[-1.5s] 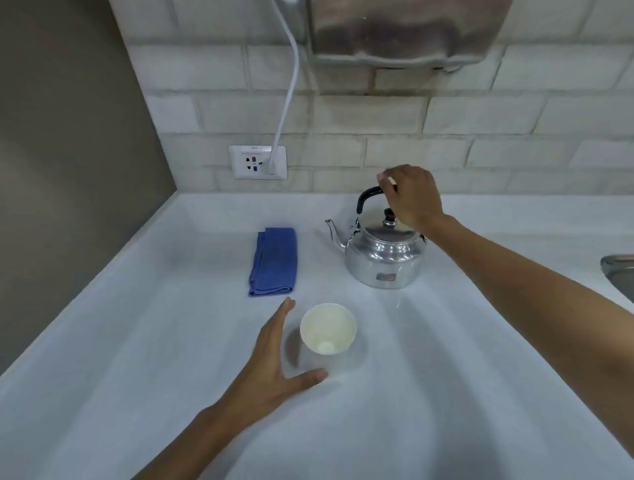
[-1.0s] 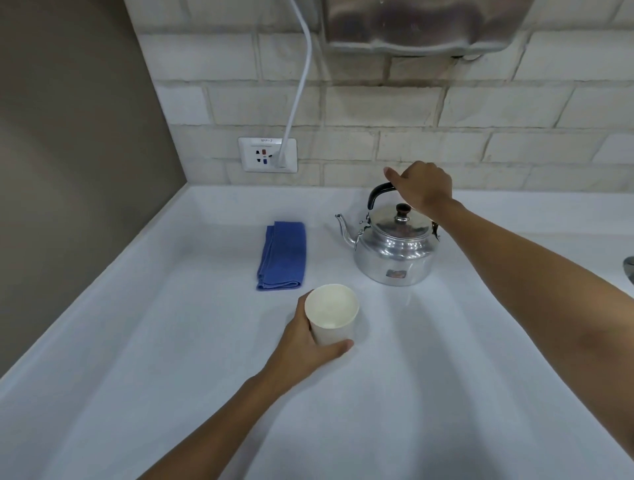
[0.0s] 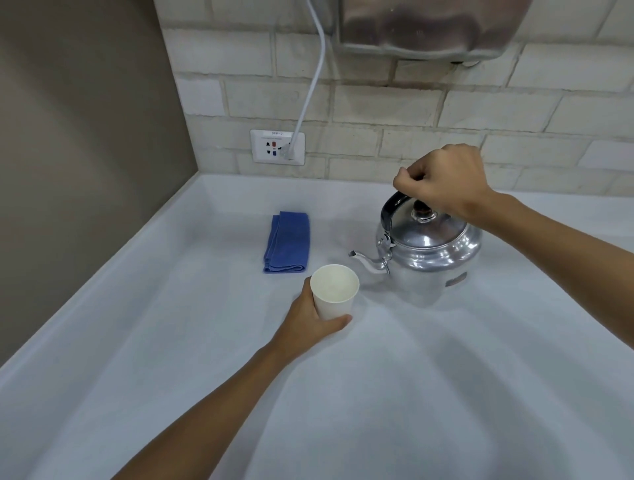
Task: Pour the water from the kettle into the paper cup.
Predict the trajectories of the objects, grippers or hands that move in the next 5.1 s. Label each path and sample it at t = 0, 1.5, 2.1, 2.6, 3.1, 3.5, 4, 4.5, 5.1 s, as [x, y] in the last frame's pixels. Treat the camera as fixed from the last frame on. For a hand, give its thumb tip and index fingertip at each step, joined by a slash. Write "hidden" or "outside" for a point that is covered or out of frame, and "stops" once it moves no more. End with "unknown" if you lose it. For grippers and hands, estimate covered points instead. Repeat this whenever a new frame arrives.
silver kettle with black handle: [429, 245] [440, 228] [441, 226] [444, 225] [447, 222] [447, 223] [433, 246] [405, 241] [393, 237]
right hand: [407, 169]/[435, 183] [394, 163]/[430, 178] [394, 161]/[430, 177] [398, 157]/[432, 176] [401, 154]/[437, 172] [404, 154]/[439, 171] [409, 169]/[438, 190] [411, 165]/[427, 181] [399, 167]/[410, 182]

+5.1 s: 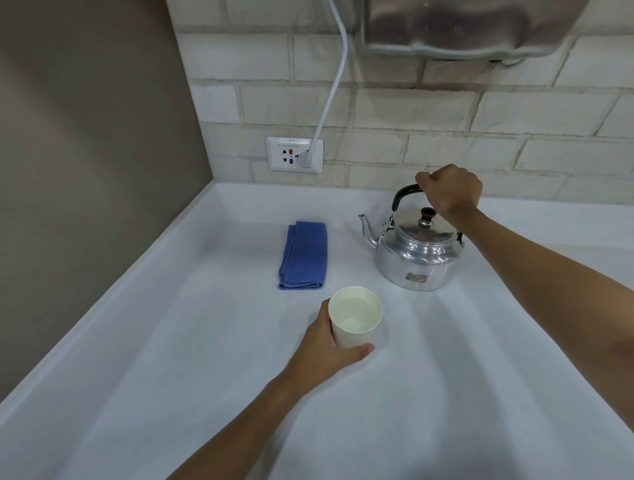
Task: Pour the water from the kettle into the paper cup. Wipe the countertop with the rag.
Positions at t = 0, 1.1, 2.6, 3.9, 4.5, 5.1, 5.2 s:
folded blue rag: [304, 255] [307, 256] [290, 360] [342, 465] [344, 467] [500, 430] [487, 385]
left hand: [378, 348]/[352, 300] [315, 247]/[307, 229] [300, 351]/[290, 317] [337, 424]/[321, 372] [286, 365]/[268, 330] stops
right hand: [427, 177]/[439, 195] [415, 333]/[432, 304] [412, 336]/[429, 308] [426, 338]/[439, 312] [329, 439]/[344, 387] [475, 401]/[487, 367] [464, 356]/[486, 331]

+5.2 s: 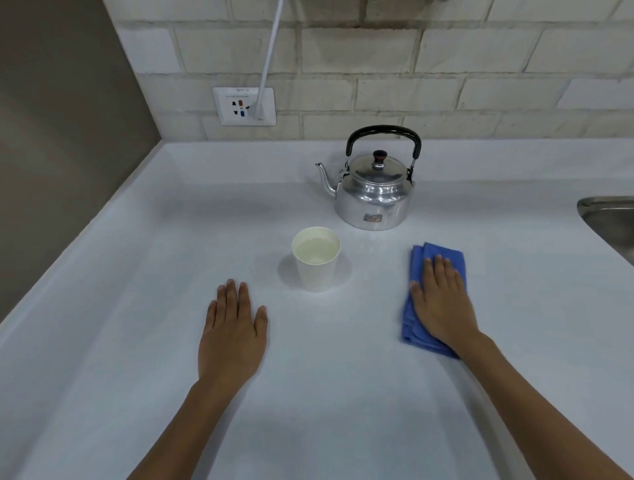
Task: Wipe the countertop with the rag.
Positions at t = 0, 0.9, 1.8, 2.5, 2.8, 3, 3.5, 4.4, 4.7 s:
folded blue rag: [435, 299] [358, 263] [438, 313] [351, 363] [353, 361] [337, 367] [256, 326] [265, 269] [278, 229]
left hand: [259, 308]/[237, 279] [258, 311]/[239, 278] [258, 308]/[237, 280] [307, 321]/[288, 285] [380, 343]/[357, 301] [362, 352]/[342, 308] [275, 305]/[258, 276] [278, 257]/[281, 234] [289, 219]/[285, 202]
right hand: [416, 278]/[433, 256] [338, 257]/[333, 232] [423, 300]/[432, 270] [402, 283]/[403, 257] [390, 284]/[399, 261] [391, 285]/[399, 261] [390, 286]/[398, 260] stops

